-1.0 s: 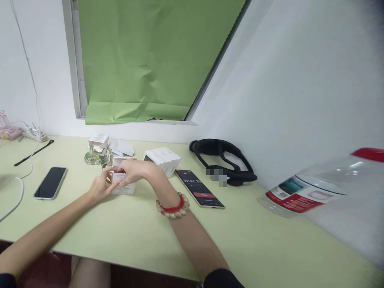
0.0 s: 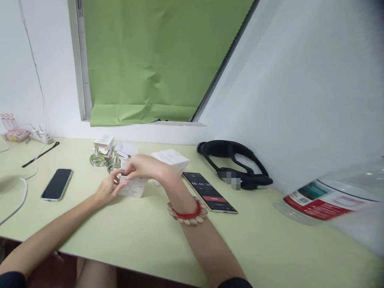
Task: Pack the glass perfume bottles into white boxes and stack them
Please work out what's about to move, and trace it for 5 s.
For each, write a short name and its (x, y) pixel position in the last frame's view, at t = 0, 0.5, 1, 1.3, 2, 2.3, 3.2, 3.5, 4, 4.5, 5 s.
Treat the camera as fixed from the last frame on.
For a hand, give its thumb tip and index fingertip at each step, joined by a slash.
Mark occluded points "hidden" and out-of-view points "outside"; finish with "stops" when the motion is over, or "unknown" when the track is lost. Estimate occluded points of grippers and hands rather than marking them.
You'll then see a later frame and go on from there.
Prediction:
white perfume box: (133, 185) (126, 186) (119, 185) (119, 183) (118, 182) stops
left hand: (125, 184)/(122, 173) (115, 181)/(116, 175) (110, 175)/(108, 170) (112, 175)/(108, 166) (112, 172)/(116, 165) (112, 171)/(118, 169) (113, 172)/(116, 170) (111, 172)/(112, 170) (111, 172)/(112, 171) (111, 170)/(107, 168) (114, 172)/(115, 166)
right hand: (129, 180)/(135, 181) (121, 170)/(121, 175) (127, 169)/(122, 167) (132, 172)/(123, 171) (128, 175)/(122, 172) (127, 176)/(123, 168) (119, 180)/(116, 173) (122, 178)/(118, 173) (127, 173)/(129, 159) (129, 173)/(122, 169) (129, 172)/(121, 168)

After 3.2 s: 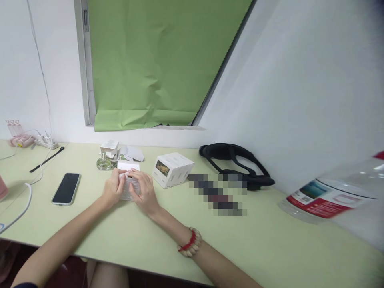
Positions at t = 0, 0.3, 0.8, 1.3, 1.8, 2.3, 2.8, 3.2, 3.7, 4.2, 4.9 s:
left hand: (123, 175)/(125, 174) (121, 175)/(121, 173) (121, 175)/(121, 174) (121, 173)/(116, 171) (124, 176)/(124, 169) (124, 176)/(123, 169) (127, 177)/(124, 172) (129, 178)/(125, 176) (132, 181)/(130, 175) (129, 179)/(129, 174) (129, 179)/(130, 174)
right hand: (130, 183)/(127, 176) (133, 181)/(129, 176) (137, 176)/(138, 163) (140, 176)/(132, 172) (140, 175)/(131, 171) (140, 175)/(132, 172) stops

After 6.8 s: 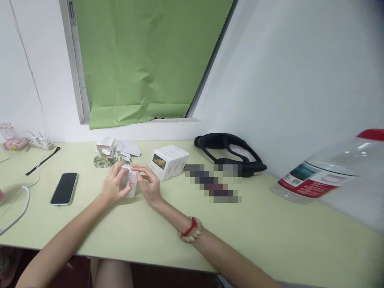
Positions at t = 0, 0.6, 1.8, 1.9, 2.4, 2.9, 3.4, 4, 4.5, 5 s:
white perfume box: (130, 181) (129, 181) (130, 182) (129, 183) (128, 182) (129, 182) (129, 183) (137, 174) (147, 169) (148, 168)
left hand: (128, 181)/(129, 173) (127, 178)/(125, 175) (129, 178)/(127, 173) (129, 178)/(127, 174) (131, 182)/(124, 169) (130, 181)/(126, 167) (122, 172)/(121, 186) (103, 163)/(114, 175) (106, 166)/(117, 177) (107, 165)/(117, 178)
right hand: (137, 173)/(131, 172) (134, 174)/(129, 172) (138, 173)/(129, 172) (138, 172)/(129, 172) (134, 174)/(128, 172) (133, 179)/(128, 175) (126, 190)/(121, 183) (133, 171)/(133, 162) (149, 163)/(143, 161) (147, 164)/(146, 155)

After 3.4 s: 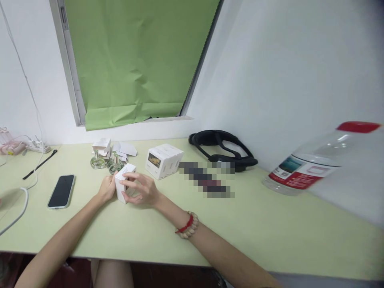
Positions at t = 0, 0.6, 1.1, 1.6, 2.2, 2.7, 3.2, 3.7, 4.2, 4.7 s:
white perfume box: (125, 183) (133, 175) (143, 168) (144, 168) (145, 163) (143, 165) (152, 162) stops
left hand: (118, 172)/(118, 187) (100, 165)/(111, 176) (103, 168)/(113, 178) (104, 167)/(114, 179) (105, 167)/(114, 179) (106, 167)/(116, 178) (106, 166)/(115, 178) stops
right hand: (123, 191)/(117, 183) (129, 171)/(129, 162) (145, 163)/(139, 161) (143, 164)/(142, 155) (130, 173)/(126, 176) (127, 183)/(122, 169) (130, 172)/(133, 160) (133, 172)/(128, 173) (147, 163)/(158, 145) (146, 168)/(164, 147)

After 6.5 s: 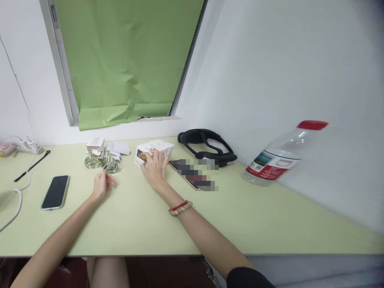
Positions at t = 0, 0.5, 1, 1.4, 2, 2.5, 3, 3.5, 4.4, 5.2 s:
white cardboard insert: (120, 147) (120, 147) (120, 147) (120, 147) (120, 147) (120, 151) (121, 149) (123, 149) (116, 148) (123, 160)
left hand: (106, 169)/(112, 181) (108, 169)/(113, 181) (109, 171)/(114, 182) (109, 171)/(115, 183) (112, 174)/(118, 186) (113, 174)/(118, 186) (111, 174)/(117, 186) (113, 172)/(117, 186) (109, 171)/(114, 182) (119, 258)/(120, 254)
right hand: (145, 162)/(141, 156) (138, 163)/(134, 159) (129, 171)/(126, 173) (129, 177)/(125, 173) (127, 175)/(125, 167) (123, 162)/(122, 160) (119, 162)/(117, 160) (120, 163)/(121, 161) (121, 160)/(124, 149) (137, 172)/(131, 169)

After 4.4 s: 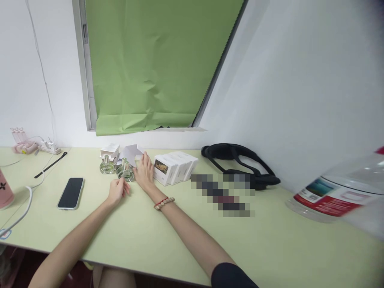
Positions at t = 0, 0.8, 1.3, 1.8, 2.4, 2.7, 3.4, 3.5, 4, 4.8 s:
white cardboard insert: (133, 154) (140, 167) (140, 167) (140, 167) (140, 167) (140, 167) (134, 160) (133, 159) (138, 169) (131, 179)
left hand: (124, 176)/(129, 189) (133, 270)/(134, 266) unknown
right hand: (137, 167)/(141, 156) (156, 181)/(150, 178) unknown

